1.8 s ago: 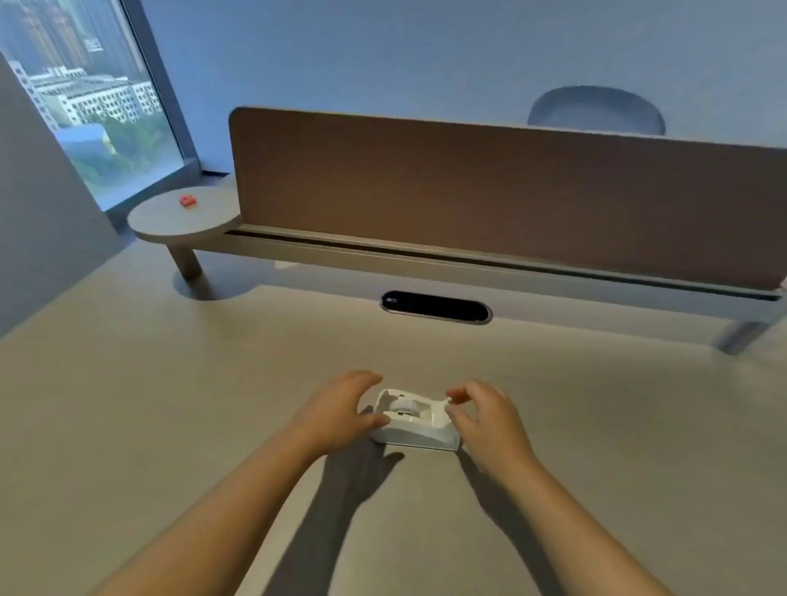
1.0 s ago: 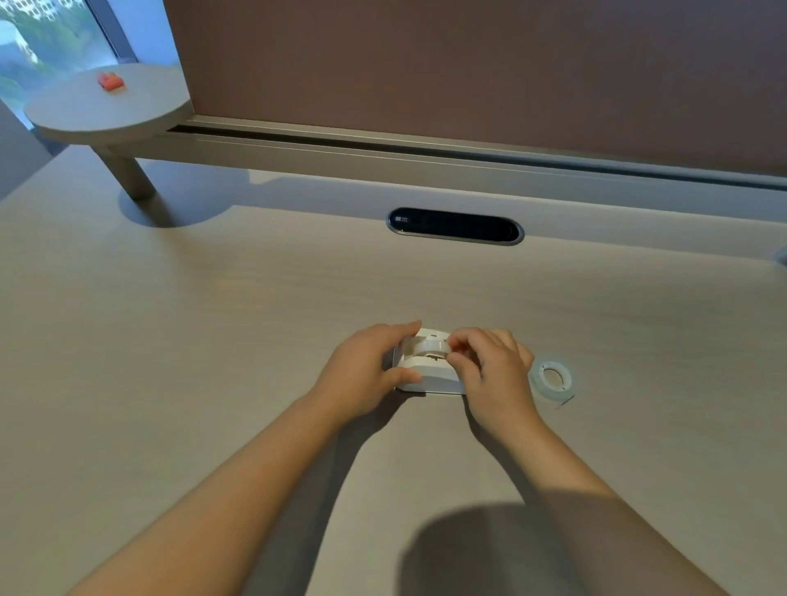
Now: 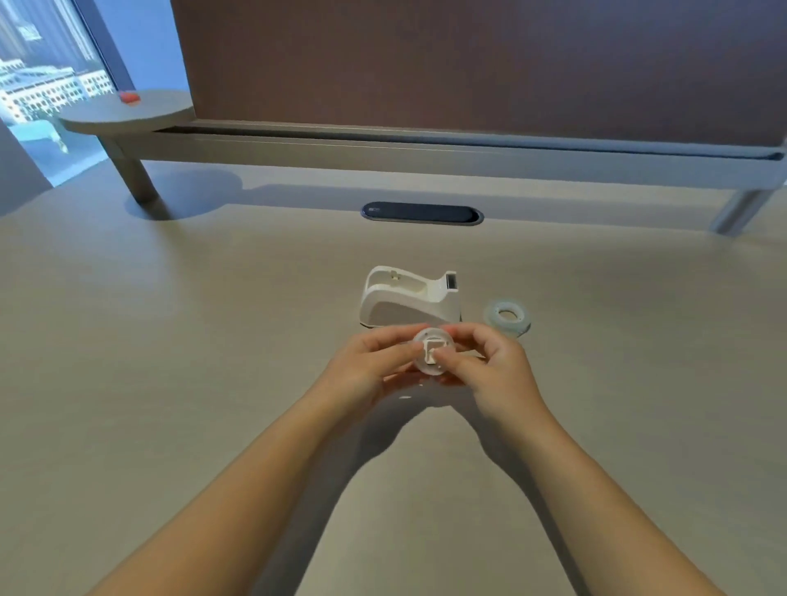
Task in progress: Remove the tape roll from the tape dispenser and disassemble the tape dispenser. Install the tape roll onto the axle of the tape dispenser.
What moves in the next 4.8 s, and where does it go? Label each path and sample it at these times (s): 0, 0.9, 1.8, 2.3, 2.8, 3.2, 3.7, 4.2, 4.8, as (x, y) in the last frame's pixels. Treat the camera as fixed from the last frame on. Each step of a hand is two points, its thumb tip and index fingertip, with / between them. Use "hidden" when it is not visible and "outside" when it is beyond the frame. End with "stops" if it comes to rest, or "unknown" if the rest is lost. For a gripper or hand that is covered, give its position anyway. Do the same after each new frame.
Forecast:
white empty tape roll ring: (433, 351) (462, 398) (456, 405) stops
white square plastic axle: (433, 351) (392, 392) (566, 370) (577, 358) (512, 361) (434, 373) (423, 379) (427, 385) (431, 405)
translucent tape roll: (508, 317) (508, 317) (508, 317) (518, 322) (466, 366) (423, 370) (417, 378) (419, 384) (429, 394)
left hand: (431, 342)/(453, 332) (392, 372)/(402, 371) (515, 323)/(498, 301) (527, 316)/(507, 314) (459, 335)/(482, 356) (407, 342)/(440, 353) (404, 347)/(437, 365) (413, 350)/(443, 373) (407, 345)/(451, 369)
right hand: (428, 343)/(427, 332) (469, 373)/(461, 355) (556, 360)/(562, 349) (569, 353)/(578, 341) (509, 347)/(518, 341) (435, 362)/(438, 342) (421, 372)/(428, 343) (423, 378)/(422, 348) (438, 377)/(437, 373)

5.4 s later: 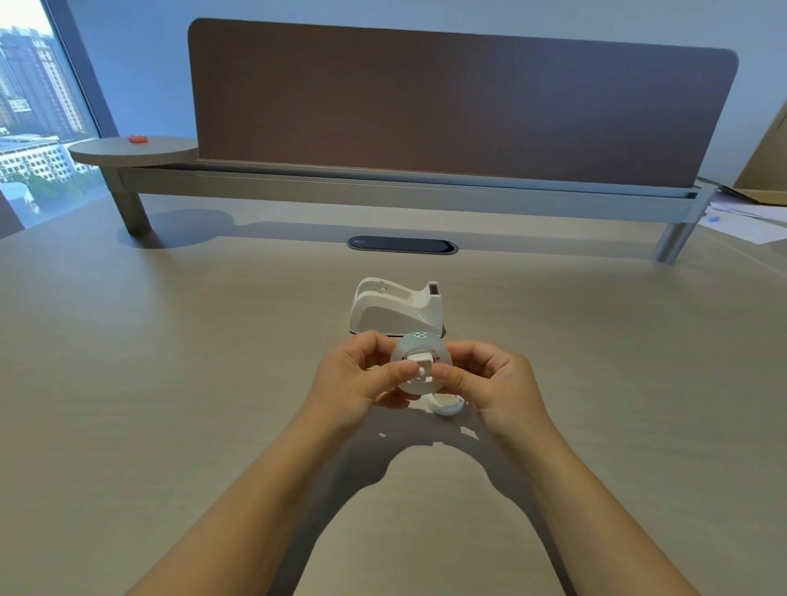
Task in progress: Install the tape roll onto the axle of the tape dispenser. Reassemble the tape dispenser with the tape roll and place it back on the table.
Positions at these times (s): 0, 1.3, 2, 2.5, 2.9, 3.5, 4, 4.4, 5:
white square plastic axle: (421, 366) (417, 363) (412, 338) (373, 273) (381, 286) (387, 291) stops
translucent tape roll: (421, 362) (417, 373) (417, 333) (374, 273) (383, 284) stops
left hand: (418, 360)/(415, 357) (410, 345)/(419, 366) (405, 320)/(415, 312) (367, 252)/(370, 243) (376, 268)/(379, 259) (378, 276)/(379, 275) (370, 277)/(366, 250) (368, 292)/(367, 272) (370, 291)/(367, 271)
right hand: (423, 364)/(427, 350) (436, 359)/(416, 344) (410, 341)/(418, 328) (406, 302)/(415, 265) (389, 305)/(397, 276) (389, 304)/(397, 280) (410, 267)/(401, 271) (399, 270)/(391, 276) (399, 264)/(401, 283)

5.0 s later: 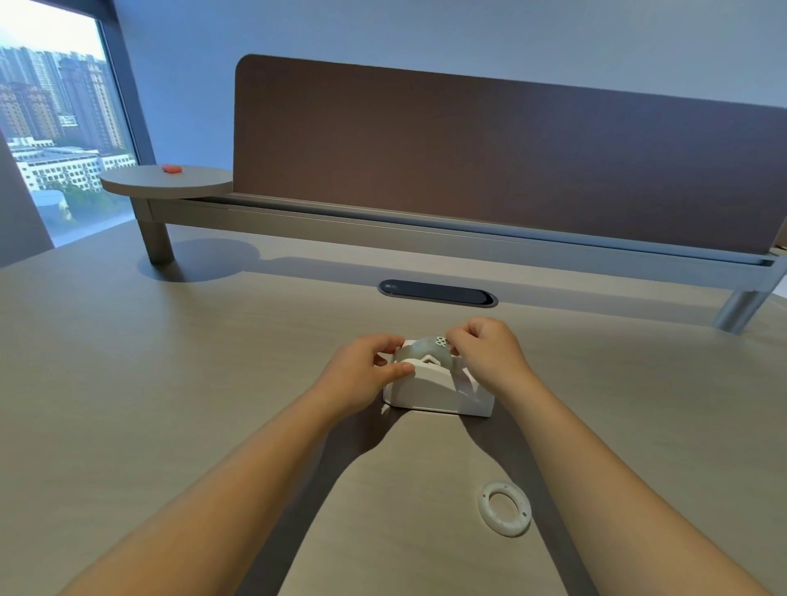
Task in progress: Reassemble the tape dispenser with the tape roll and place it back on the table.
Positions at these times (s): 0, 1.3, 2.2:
right hand: (446, 328)/(448, 351) (482, 334)/(471, 339) (479, 362)/(492, 375)

